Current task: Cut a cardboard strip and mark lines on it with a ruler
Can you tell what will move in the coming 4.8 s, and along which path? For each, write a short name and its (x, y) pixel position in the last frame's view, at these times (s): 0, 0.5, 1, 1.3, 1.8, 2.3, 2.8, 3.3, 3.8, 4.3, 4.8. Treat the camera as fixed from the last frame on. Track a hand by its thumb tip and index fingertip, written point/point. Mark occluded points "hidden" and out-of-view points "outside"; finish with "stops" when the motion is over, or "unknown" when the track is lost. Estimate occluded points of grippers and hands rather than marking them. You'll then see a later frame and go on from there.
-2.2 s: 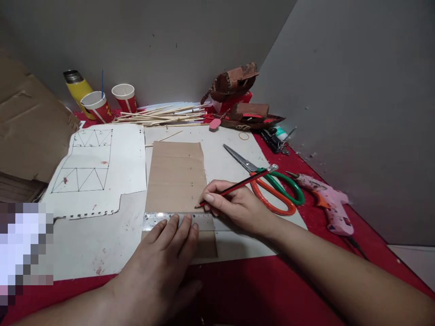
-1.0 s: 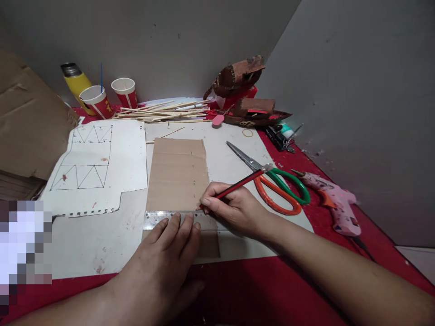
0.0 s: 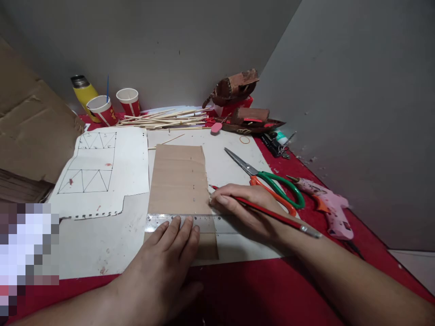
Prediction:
brown cardboard strip: (179, 194) (179, 194) (179, 194) (179, 194) (191, 210) (195, 219) (195, 224) (178, 234) (178, 233) (178, 231) (176, 223)
clear plastic ruler: (190, 224) (191, 223) (211, 193) (217, 153) (211, 170) (244, 146) (258, 119) (202, 170) (193, 182) (198, 182) (196, 165)
red pencil: (262, 210) (246, 230) (272, 198) (277, 180) (251, 181) (275, 173) (291, 178) (255, 200) (245, 201) (244, 199) (297, 184)
left hand: (190, 276)/(200, 230) (192, 279)/(197, 231) (153, 209)/(146, 180) (143, 182)/(141, 173) (162, 164)/(162, 172) (166, 175)/(163, 177) (162, 172)/(161, 173) (162, 172)/(163, 176) unknown
right hand: (216, 198)/(211, 204) (227, 233)/(213, 218) (242, 203)/(229, 190) (237, 178)/(230, 165) (229, 176)/(218, 172) (249, 156)/(240, 147) (263, 152)/(253, 144) (228, 189)/(218, 174) (222, 196)/(209, 182) (221, 194)/(209, 178) (263, 164)/(259, 144)

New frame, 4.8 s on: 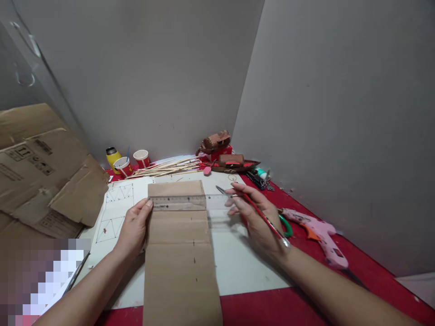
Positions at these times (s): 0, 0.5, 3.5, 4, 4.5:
brown cardboard strip: (179, 249) (192, 253) (184, 262) (183, 259) (189, 264)
clear plastic ruler: (191, 203) (207, 210) (185, 212) (185, 210) (199, 212)
red pencil: (260, 213) (267, 239) hidden hidden (392, 227)
left hand: (157, 201)/(161, 200) (161, 208)/(167, 204) (163, 214)/(166, 211) (163, 214)/(167, 210) (167, 214)/(170, 208)
right hand: (233, 199)/(231, 185) (230, 219)/(220, 208) unknown

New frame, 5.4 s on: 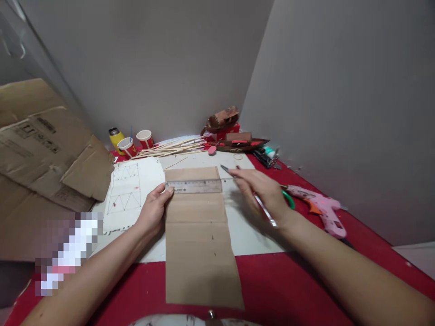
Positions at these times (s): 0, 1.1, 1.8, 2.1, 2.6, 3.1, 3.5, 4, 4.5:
brown cardboard strip: (198, 228) (212, 217) (186, 188) (201, 202) (203, 194) (219, 162) (195, 160) (183, 165) (191, 177)
clear plastic ruler: (203, 186) (228, 171) (247, 209) (257, 230) (262, 211) (259, 202) (253, 194) (269, 189) (266, 196)
red pencil: (257, 197) (280, 191) (280, 189) (279, 188) (284, 182) (297, 179) (286, 181) (307, 169) (302, 182)
left hand: (178, 189)/(178, 184) (193, 207)/(201, 199) (169, 186)/(175, 175) (180, 192)/(185, 188) (167, 180)/(179, 188) (158, 175)/(173, 184) (161, 176)/(162, 174) (143, 169)/(145, 166) (133, 161)/(142, 166)
right hand: (237, 180)/(227, 175) (240, 170)/(235, 173) unknown

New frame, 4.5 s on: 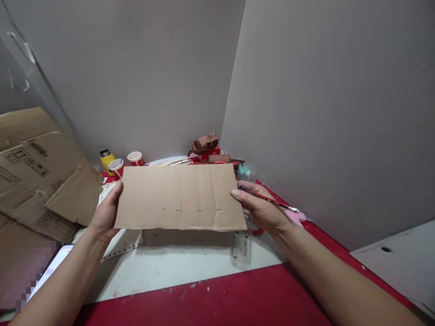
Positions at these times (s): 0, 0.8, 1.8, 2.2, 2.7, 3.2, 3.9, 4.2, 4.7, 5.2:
brown cardboard strip: (179, 197) (168, 181) (166, 207) (167, 222) (171, 240) (175, 229) (206, 239) (201, 237) (201, 222) (196, 224)
clear plastic ruler: (244, 214) (231, 219) (243, 214) (243, 214) (237, 214) (239, 215) (235, 211) (238, 210) (235, 205) (224, 202)
red pencil: (268, 200) (258, 213) (273, 197) (271, 196) (268, 194) (269, 190) (262, 191) (276, 190) (272, 192) (265, 197)
left hand: (125, 183)/(134, 188) (152, 194)/(144, 210) (148, 194)/(150, 197) (154, 199)/(156, 206) (168, 207)/(165, 217) (185, 205)/(175, 212) (207, 191)/(215, 190) (238, 276)/(231, 255) (217, 294)/(234, 268) (176, 194)/(180, 188)
right hand: (230, 193)/(232, 187) (225, 193)/(223, 200) (243, 175)/(236, 185) (239, 175)/(234, 186) (234, 180)/(231, 187) (235, 180)/(231, 186) (229, 182)/(229, 188) (242, 175)/(241, 181) (245, 173)/(241, 180) (234, 184)/(234, 186)

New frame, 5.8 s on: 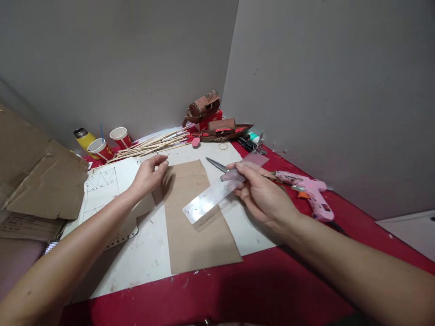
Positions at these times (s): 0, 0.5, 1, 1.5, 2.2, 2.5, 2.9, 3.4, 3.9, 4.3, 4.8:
clear plastic ruler: (223, 188) (217, 208) (221, 248) (214, 242) (212, 239) stops
red pencil: (268, 177) (296, 212) (308, 243) (284, 251) (272, 248) (270, 250) (269, 248) (276, 244) (307, 248) (241, 198) (232, 195)
left hand: (169, 162)/(172, 161) (180, 235)/(187, 216) (189, 261)/(195, 243) (199, 285)/(206, 259) (200, 280)/(201, 256) (200, 279)/(201, 255) (204, 281)/(207, 248) (213, 303)/(209, 247) (214, 304)/(207, 248) (214, 303)/(208, 248) (216, 300)/(209, 249)
right hand: (231, 163)/(230, 168) (242, 187)/(235, 184) (259, 235)/(248, 215) (249, 245)/(236, 235) (247, 244)/(232, 232) (246, 240)/(231, 231) (243, 236)/(230, 231) (247, 236)/(233, 218) (258, 228)/(230, 209) (211, 216)/(217, 217) (209, 217)/(219, 220)

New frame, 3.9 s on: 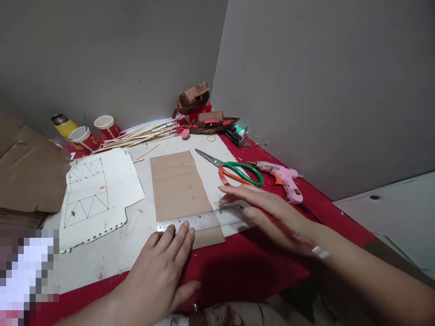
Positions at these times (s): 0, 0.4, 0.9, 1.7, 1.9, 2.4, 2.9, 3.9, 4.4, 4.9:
brown cardboard strip: (181, 195) (181, 195) (181, 195) (181, 195) (181, 195) (181, 195) (181, 195) (188, 205) (192, 224) (199, 223)
clear plastic ruler: (200, 220) (200, 220) (200, 220) (200, 220) (200, 220) (200, 220) (196, 222) (193, 196) (214, 167) (202, 176)
red pencil: (279, 223) (226, 184) (217, 183) (220, 185) (220, 184) (221, 185) (238, 232) (229, 221) (261, 211) (260, 221)
left hand: (200, 281)/(194, 232) (200, 280)/(195, 233) (202, 277)/(196, 233) (197, 275)/(196, 232) (196, 275)/(196, 233) (197, 277)/(196, 233) (192, 279)/(194, 233) (160, 154)/(158, 155) (134, 179)/(132, 181) (133, 228)/(133, 221)
right hand: (240, 210)/(215, 194) (198, 202)/(204, 203) (197, 203)/(206, 206) (199, 204)/(205, 210) (200, 203)/(205, 210) (199, 204)/(206, 211) (221, 225)/(210, 212) (216, 213)/(209, 197) (236, 200)/(232, 183) (239, 209)/(231, 192)

